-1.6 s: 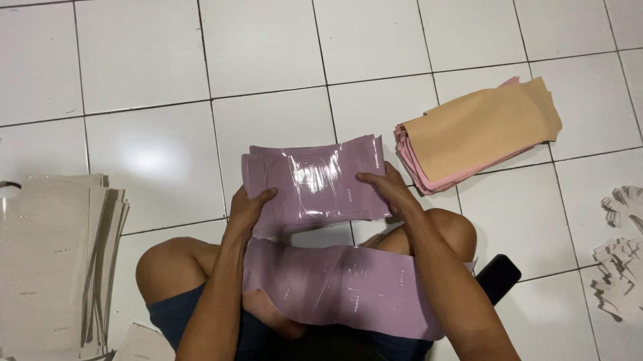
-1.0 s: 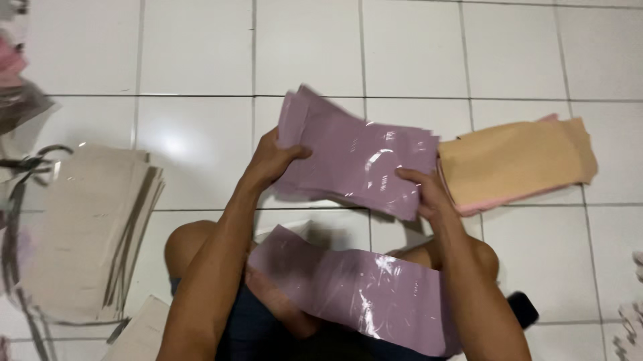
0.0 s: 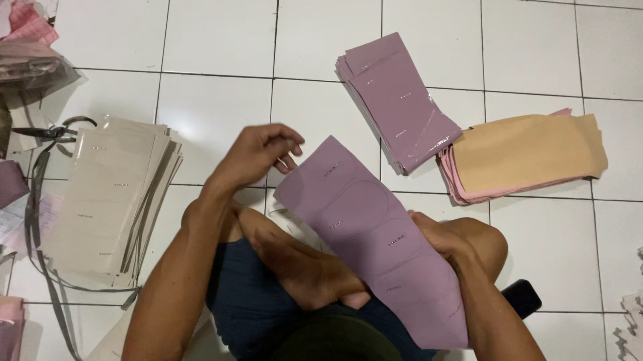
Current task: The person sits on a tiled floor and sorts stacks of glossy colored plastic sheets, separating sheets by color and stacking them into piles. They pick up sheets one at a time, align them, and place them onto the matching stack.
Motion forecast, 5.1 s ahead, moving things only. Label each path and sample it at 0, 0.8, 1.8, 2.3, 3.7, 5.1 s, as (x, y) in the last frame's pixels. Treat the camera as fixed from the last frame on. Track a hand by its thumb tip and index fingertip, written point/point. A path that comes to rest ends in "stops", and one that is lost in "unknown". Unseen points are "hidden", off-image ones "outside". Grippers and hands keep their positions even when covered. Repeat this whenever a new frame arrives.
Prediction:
long purple sheet with white backing: (374, 239) (394, 307) (398, 122) (341, 140) (317, 144) (322, 183)
left hand: (290, 144)/(299, 144) (362, 266)/(374, 248) (125, 268)/(124, 264) (286, 224)/(282, 201) (247, 160)/(254, 147) (312, 213)/(315, 181)
right hand: (399, 225)/(383, 231) (386, 282)/(376, 268) (428, 147)/(437, 137) (358, 178)/(344, 165) (426, 182)/(422, 173) (400, 118)/(422, 112)

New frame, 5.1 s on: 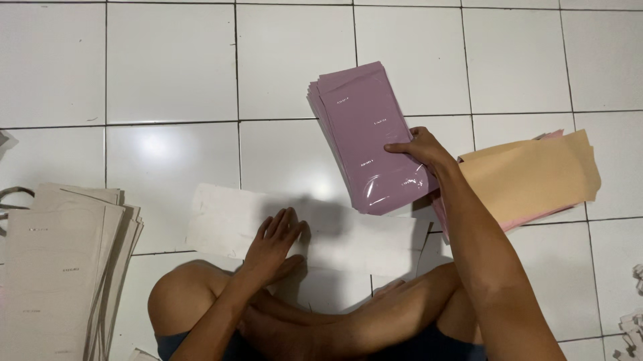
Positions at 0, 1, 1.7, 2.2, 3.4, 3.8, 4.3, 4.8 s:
stack of glossy purple sheets: (368, 137) (338, 274) (337, 275) (325, 232) (326, 237) stops
long purple sheet with white backing: (306, 233) (208, 220) stops
glossy purple sheet: hidden hidden hidden (337, 234) (337, 197) (326, 154) (323, 152) (325, 132)
left hand: (300, 258)/(300, 222) (304, 281)/(345, 226) (276, 256)/(274, 240) (271, 223)/(252, 193) (265, 211)/(267, 200) (273, 191)/(247, 167) (267, 223)/(254, 217) (262, 223)/(262, 212)
right hand: (385, 149)/(407, 136) (366, 283)/(352, 262) (359, 259)/(344, 241) (375, 215)/(393, 179) (399, 192)/(405, 183) (385, 149)/(385, 143) (374, 165)/(375, 161) (359, 154)/(375, 127)

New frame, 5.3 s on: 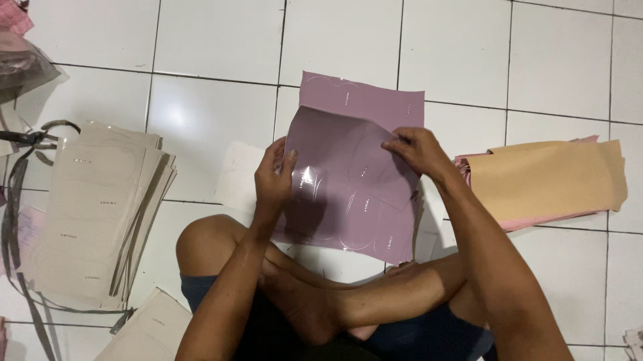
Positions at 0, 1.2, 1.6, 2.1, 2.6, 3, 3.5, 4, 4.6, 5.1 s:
glossy purple sheet: (351, 170) (362, 90) hidden hidden hidden hidden hidden hidden hidden hidden
glossy purple sheet: hidden (358, 136) (364, 121) hidden hidden hidden hidden hidden hidden hidden
glossy purple sheet: hidden (345, 206) (344, 202) (362, 135) (365, 125) hidden hidden hidden hidden hidden
glossy purple sheet: hidden hidden hidden (345, 207) (344, 204) (362, 125) (365, 122) hidden hidden hidden
glossy purple sheet: hidden hidden hidden hidden hidden (346, 208) (345, 205) (364, 118) (366, 92) hidden
glossy purple sheet: hidden hidden hidden hidden hidden hidden hidden (344, 208) (354, 131) (366, 123)
left hand: (293, 153)/(288, 141) (297, 195)/(273, 172) (284, 185)/(283, 180) (296, 194)/(273, 172) (284, 184)/(285, 177) (295, 194)/(275, 177) (285, 182)/(288, 175) (280, 184)/(275, 185) (294, 193)/(270, 172) (286, 186)/(289, 179)
right hand: (386, 146)/(389, 147) (377, 125)/(391, 125) (337, 188)/(343, 163) (370, 119)/(372, 120) (345, 184)/(347, 176) (379, 103)/(379, 100) (350, 177)/(356, 171) (355, 124)/(360, 108) (375, 123)/(377, 122) (339, 190)/(344, 180)

